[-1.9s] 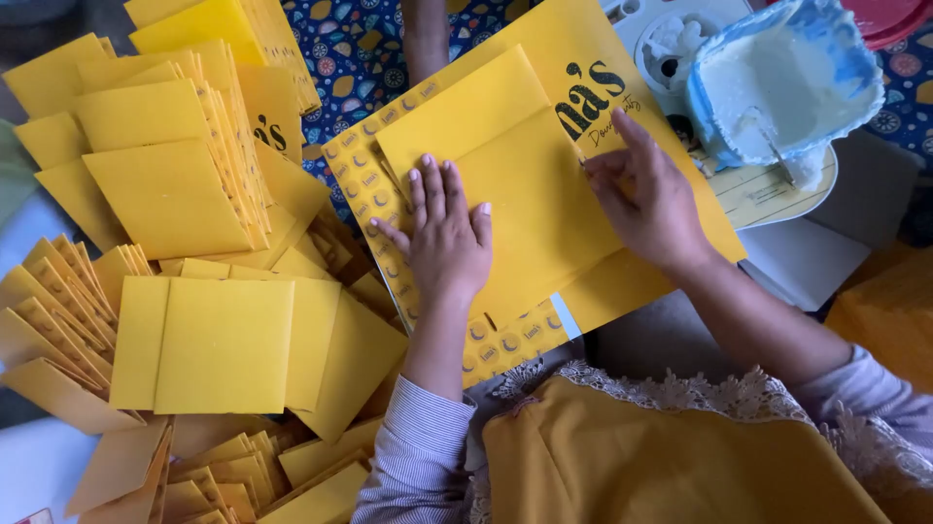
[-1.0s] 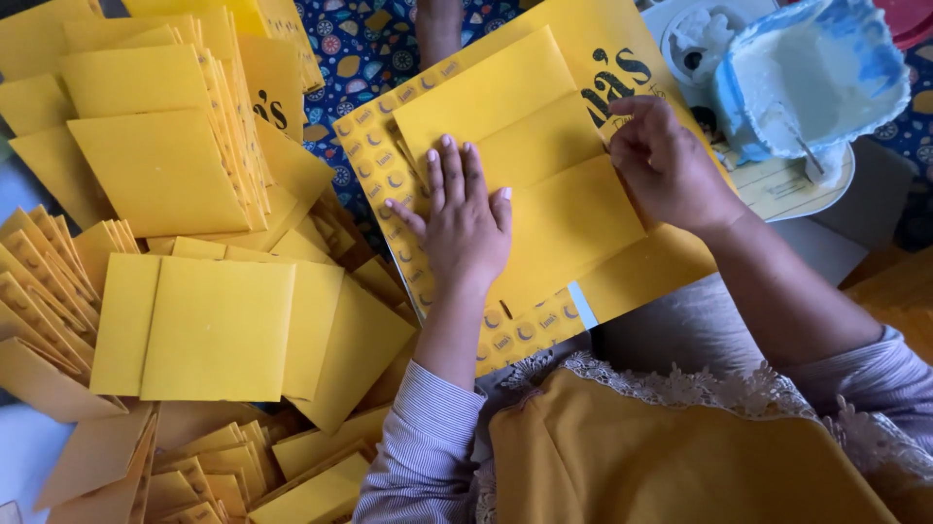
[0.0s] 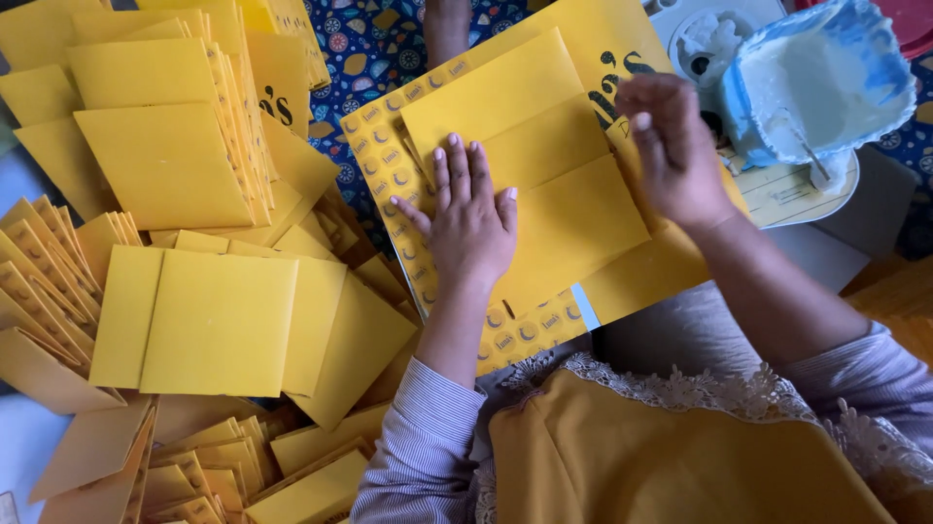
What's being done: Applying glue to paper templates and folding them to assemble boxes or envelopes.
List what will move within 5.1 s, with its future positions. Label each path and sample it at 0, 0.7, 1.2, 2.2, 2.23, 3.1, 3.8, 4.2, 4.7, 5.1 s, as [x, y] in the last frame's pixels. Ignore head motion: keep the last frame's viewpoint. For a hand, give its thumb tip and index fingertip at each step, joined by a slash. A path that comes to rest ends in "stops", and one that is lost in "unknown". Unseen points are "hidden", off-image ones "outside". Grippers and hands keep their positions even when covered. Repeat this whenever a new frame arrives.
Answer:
left hand: [508, 184]/[472, 145] [507, 186]/[471, 147] [510, 192]/[474, 149] [494, 185]/[434, 155] [494, 186]/[435, 155] [487, 201]/[419, 157] [472, 200]/[443, 160] stops
right hand: [636, 117]/[636, 87] [652, 82]/[616, 43] [553, 161]/[566, 90] [604, 142]/[599, 102] [600, 143]/[600, 101] [575, 169]/[611, 93] [610, 144]/[601, 110] [457, 253]/[466, 174] [545, 177]/[576, 106] [546, 180]/[570, 105]

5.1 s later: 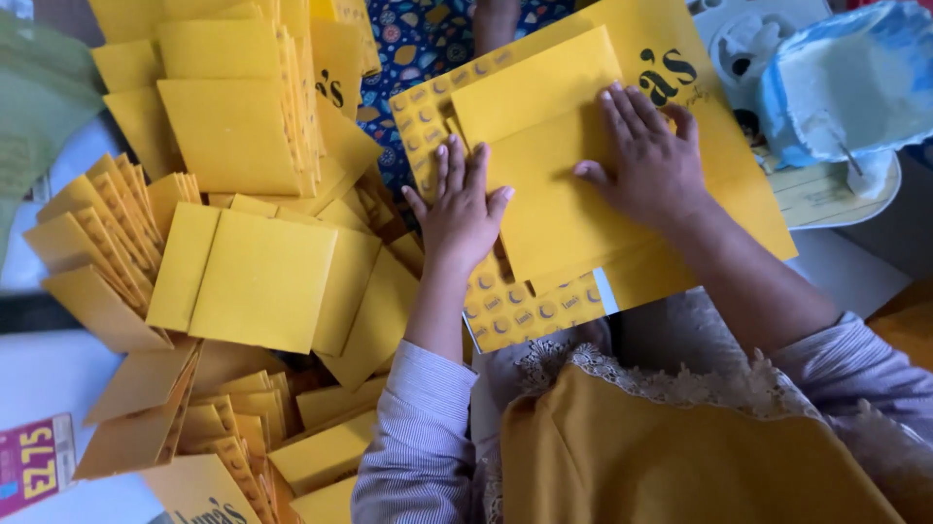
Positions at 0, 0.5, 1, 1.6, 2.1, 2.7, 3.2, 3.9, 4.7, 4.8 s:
yellow folded paper bag: [557, 160] [558, 155] [559, 157] [563, 154] [571, 156] [519, 203] [252, 273] [266, 266] stops
yellow folded paper bag: hidden hidden hidden hidden hidden [551, 122] [494, 178] [543, 168] [551, 186] [560, 198]
left hand: [505, 185]/[477, 145] [507, 181]/[475, 140] [527, 246]/[477, 145] [558, 288]/[515, 203] [629, 244]/[587, 166] [445, 290]/[395, 257] [256, 315]/[188, 322] [446, 276]/[405, 243] [482, 298]/[453, 242] [473, 305]/[458, 238]
right hand: [578, 165]/[610, 92] [576, 167]/[614, 93] [578, 164]/[618, 88] [577, 164]/[616, 89] [602, 146]/[626, 82] [561, 217]/[555, 155] [498, 241]/[477, 181] [610, 181]/[609, 136] [746, 216]/[690, 183] [738, 235]/[665, 225]

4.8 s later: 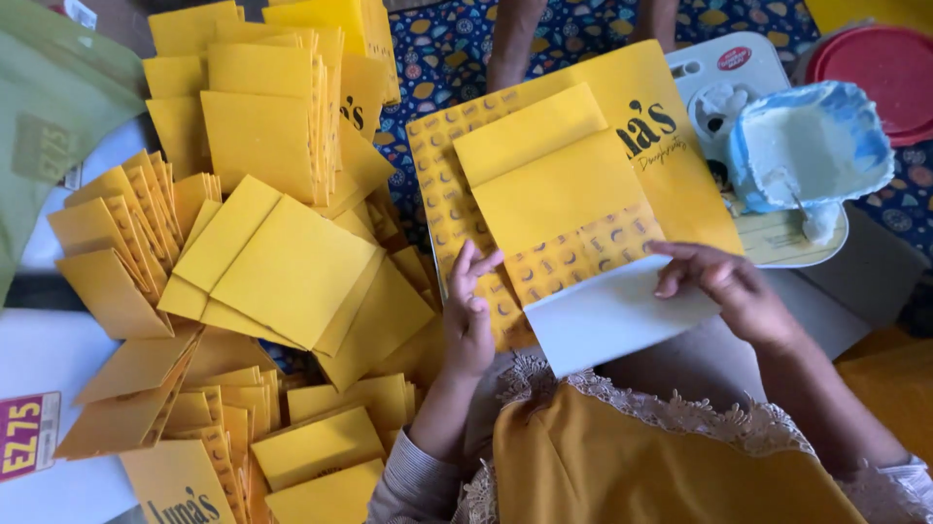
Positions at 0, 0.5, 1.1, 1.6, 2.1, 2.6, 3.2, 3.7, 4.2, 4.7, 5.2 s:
yellow folded paper bag: [561, 218] [569, 229] [562, 219] [573, 221] [587, 227] [588, 221] [586, 217] [591, 222] [586, 224] [567, 233] [566, 221]
grey cardboard insert: hidden hidden hidden hidden hidden [891, 271] [896, 274] [869, 271] [824, 244] [571, 233] [567, 218]
left hand: [476, 300]/[467, 243] [525, 247]/[491, 154] [429, 178]/[481, 184] [450, 236]/[433, 201] [574, 308]/[539, 247] [570, 309]/[545, 251] [568, 306]/[542, 247] [569, 305]/[545, 243] [524, 273]/[508, 231] [539, 284]/[507, 230] [524, 273]/[501, 231]
right hand: [716, 262]/[654, 254] [621, 324]/[612, 281] [604, 334]/[604, 287] [669, 262]/[706, 214] [702, 277]/[707, 260] [849, 296]/[868, 270] [809, 318]/[849, 290] [806, 306]/[810, 298] [840, 336]/[811, 320] [665, 261]/[649, 228] [651, 259]/[645, 227]

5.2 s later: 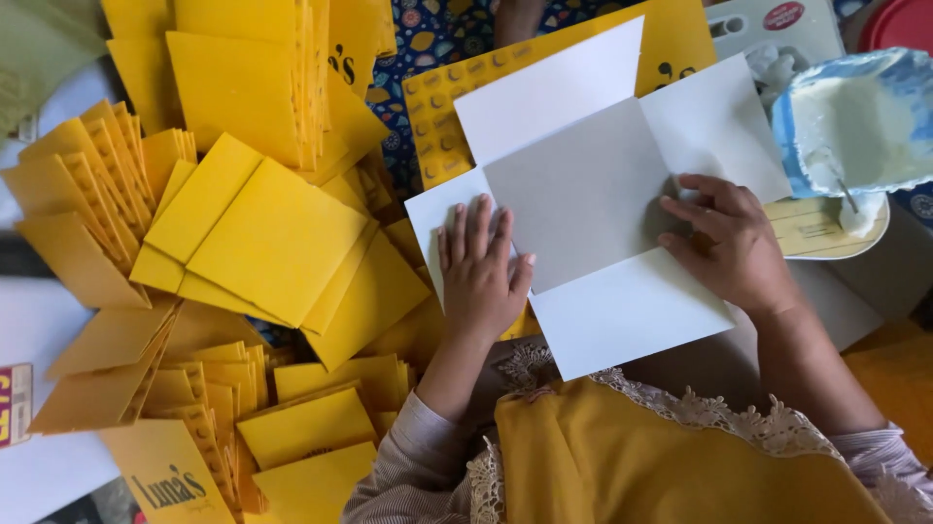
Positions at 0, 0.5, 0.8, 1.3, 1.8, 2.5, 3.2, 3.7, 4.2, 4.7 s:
yellow folded paper bag: [577, 196] [581, 195] [579, 190] [583, 193] [584, 191] [595, 196] [600, 205] [599, 206] [596, 203] [588, 194]
grey cardboard insert: [580, 195] [582, 194] [579, 190] [584, 193] [584, 189] [598, 190] [606, 202] [605, 201] [600, 198] [591, 188]
small glue spatula: [841, 183] [841, 183] [841, 183] [841, 183] [841, 183] [855, 171] [869, 157] [887, 161] [825, 178] [712, 226]
left hand: [530, 255]/[506, 208] [528, 255]/[505, 206] [527, 251]/[506, 204] [529, 254]/[508, 204] [530, 253]/[532, 218] [612, 269]/[611, 226] [613, 275]/[613, 230] [613, 272]/[612, 227] [612, 267]/[613, 220] [609, 260]/[608, 215]
right hand: [670, 243]/[666, 207] [665, 243]/[664, 208] [668, 236]/[664, 203] [669, 238]/[666, 206] [671, 237]/[665, 200] [711, 239]/[703, 222] outside outside outside [761, 233]/[772, 234]

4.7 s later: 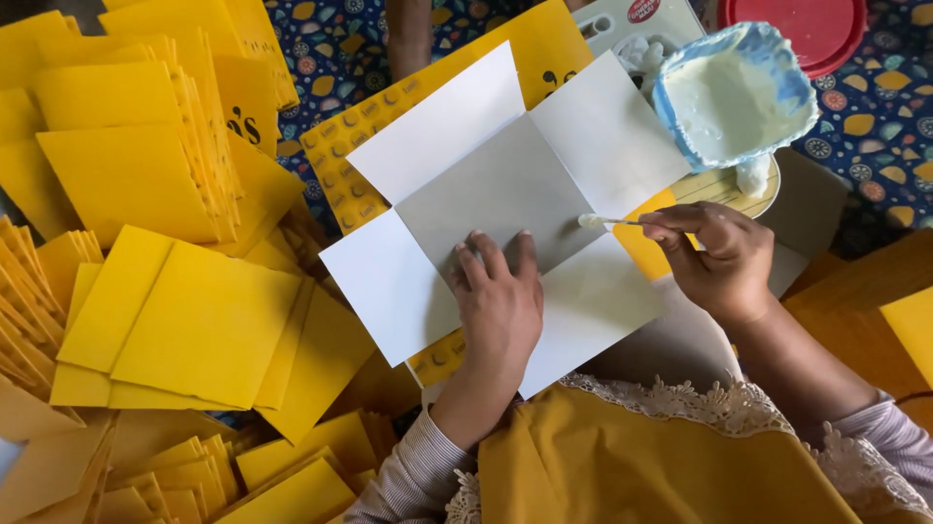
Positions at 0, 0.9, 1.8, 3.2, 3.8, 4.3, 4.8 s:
yellow folded paper bag: [496, 218] [491, 216] [492, 210] [519, 206] [515, 208] [505, 207] [500, 211]
grey cardboard insert: [496, 213] [491, 212] [492, 207] [519, 204] [515, 206] [505, 207] [501, 214]
small glue spatula: [615, 221] [576, 213] [521, 198] hidden [754, 104] [531, 245] [465, 202]
left hand: [529, 276]/[517, 234] [528, 268]/[512, 232] [502, 277]/[491, 247] [481, 265]/[469, 223] [477, 273]/[468, 230] [477, 284]/[442, 221] [480, 293]/[440, 225]
right hand: [649, 227]/[657, 227] [599, 191]/[602, 199] [542, 207]/[542, 207] [771, 90]/[771, 87] [843, 67]/[849, 85] [574, 241]/[570, 242] [472, 201]/[477, 199]

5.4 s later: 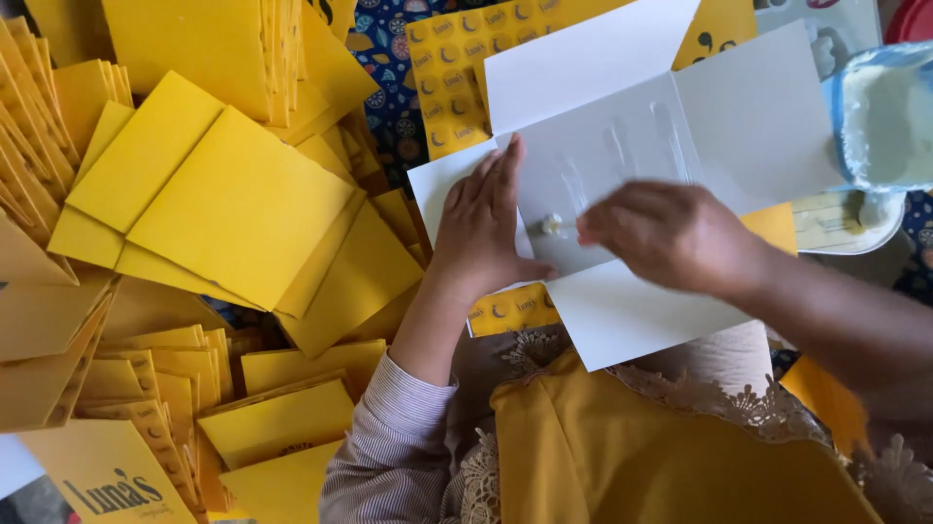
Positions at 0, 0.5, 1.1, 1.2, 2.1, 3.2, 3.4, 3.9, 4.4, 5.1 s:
yellow folded paper bag: [601, 175] [599, 175] [604, 175] [602, 174] [611, 177] [616, 173] stops
grey cardboard insert: [601, 172] [600, 178] [604, 177] [602, 177] [611, 177] [616, 173] stops
small glue spatula: [563, 226] [578, 151] [583, 149] [584, 149] [643, 127] [674, 130] [725, 186] [675, 208] [730, 211] [744, 216]
right hand: [588, 224]/[586, 227] [619, 132]/[627, 134] [619, 141]/[624, 135] [626, 143]/[627, 144] [679, 98]/[688, 93] [720, 93]/[740, 84] [777, 155]/[790, 150] [718, 184]/[726, 182] [801, 229]/[794, 229] [817, 222]/[797, 216]

